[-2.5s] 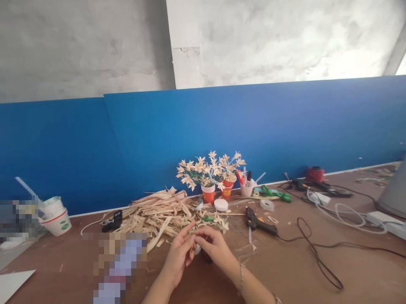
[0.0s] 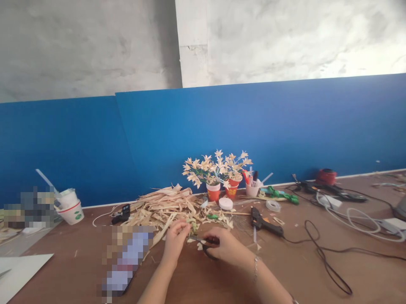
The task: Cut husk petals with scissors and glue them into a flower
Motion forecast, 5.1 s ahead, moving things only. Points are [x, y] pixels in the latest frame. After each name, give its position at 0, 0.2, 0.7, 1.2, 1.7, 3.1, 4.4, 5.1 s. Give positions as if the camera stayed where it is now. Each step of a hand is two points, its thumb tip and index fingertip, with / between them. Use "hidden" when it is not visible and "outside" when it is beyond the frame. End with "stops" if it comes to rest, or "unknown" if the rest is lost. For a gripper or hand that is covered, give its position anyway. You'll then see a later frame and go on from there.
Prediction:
black-handled scissors: [206, 244] [204, 244] [216, 236] [213, 242] stops
small husk flower core: [189, 228] [189, 228] [189, 225] [203, 236] [204, 238] [201, 234] stops
left hand: [191, 225]/[191, 228] [190, 225]/[190, 228] [190, 223]/[192, 226] [204, 237]/[204, 244] [205, 239]/[207, 243] [203, 234]/[202, 242] [202, 231]/[201, 239] [206, 233]/[205, 241]
right hand: [210, 250]/[201, 242] [210, 249]/[200, 243] [219, 240]/[217, 234] [207, 230]/[203, 229] [204, 232]/[205, 236] [203, 231]/[206, 237] [200, 227]/[199, 231] [202, 228]/[201, 231]

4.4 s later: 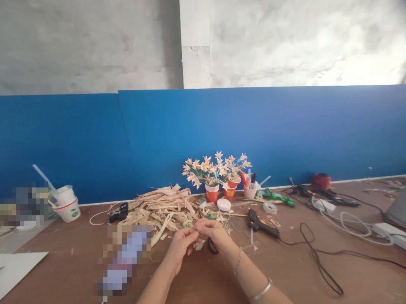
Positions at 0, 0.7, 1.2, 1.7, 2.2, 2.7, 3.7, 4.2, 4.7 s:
black hot glue gun: [258, 223] [258, 223] [258, 223] [253, 219] [254, 216] [246, 216] [214, 237] stops
right hand: [198, 227]/[197, 231] [199, 228]/[199, 231] [198, 227]/[203, 233] [249, 221]/[249, 218] [256, 222]/[254, 219] [253, 224]/[248, 217] [211, 239]/[216, 245] stops

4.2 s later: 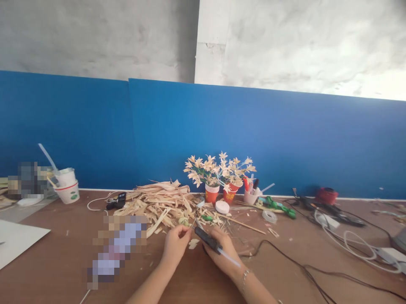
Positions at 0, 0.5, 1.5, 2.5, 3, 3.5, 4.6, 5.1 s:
black hot glue gun: [208, 239] [208, 240] [208, 239] [208, 239] [208, 239] [208, 239] [208, 239] [215, 233]

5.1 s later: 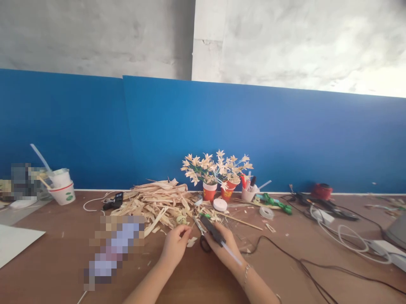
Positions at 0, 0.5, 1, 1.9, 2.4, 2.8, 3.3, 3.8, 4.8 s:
black hot glue gun: [213, 231] [246, 225] [249, 230] stops
pale husk petal: hidden [192, 240] [192, 240] [195, 225] stops
left hand: [191, 229]/[193, 235] [189, 227]/[190, 235] [185, 224]/[187, 230] [190, 230]/[193, 235] [190, 232]/[194, 236] [190, 233]/[194, 238] [191, 234]/[195, 239] [192, 230]/[194, 238] [194, 234]/[197, 234]
right hand: [208, 235]/[210, 239] [251, 236]/[252, 230] [203, 239]/[198, 243] [199, 227]/[198, 229] [199, 227]/[198, 230] [199, 227]/[197, 226] [199, 226]/[198, 226] [201, 223]/[198, 221] [198, 224]/[199, 230]

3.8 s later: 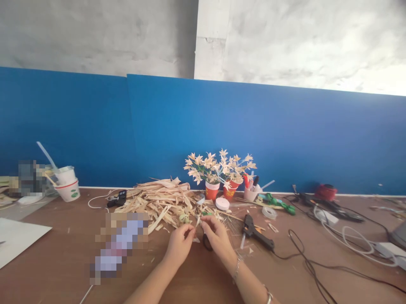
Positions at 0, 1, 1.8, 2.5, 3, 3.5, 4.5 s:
right hand: [203, 222]/[201, 219] [201, 223]/[202, 228] [202, 222]/[203, 229] [203, 222]/[206, 230] [203, 222]/[205, 230] [203, 222]/[206, 229] [254, 232]/[255, 227]

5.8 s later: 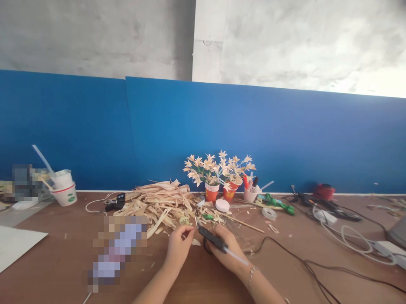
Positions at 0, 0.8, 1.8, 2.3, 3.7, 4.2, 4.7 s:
black hot glue gun: [213, 239] [213, 239] [213, 238] [213, 238] [223, 229] [248, 229] [252, 233]
small husk flower core: [195, 226] [195, 228] [194, 227] [194, 227] [196, 225] [186, 221] [187, 222]
pale husk petal: [196, 222] [196, 223] [196, 223] [196, 223] [197, 220] [187, 217] [188, 217]
left hand: [194, 229]/[196, 232] [195, 229]/[197, 233] [194, 230]/[196, 233] [194, 230]/[196, 233] [195, 228]/[196, 231] [187, 222]/[187, 224] [187, 223]/[189, 224]
right hand: [211, 240]/[213, 244] [213, 241]/[216, 244] [213, 242]/[216, 245] [214, 242]/[215, 244] [222, 236]/[224, 232] [255, 238]/[255, 231] [202, 242]/[193, 240]

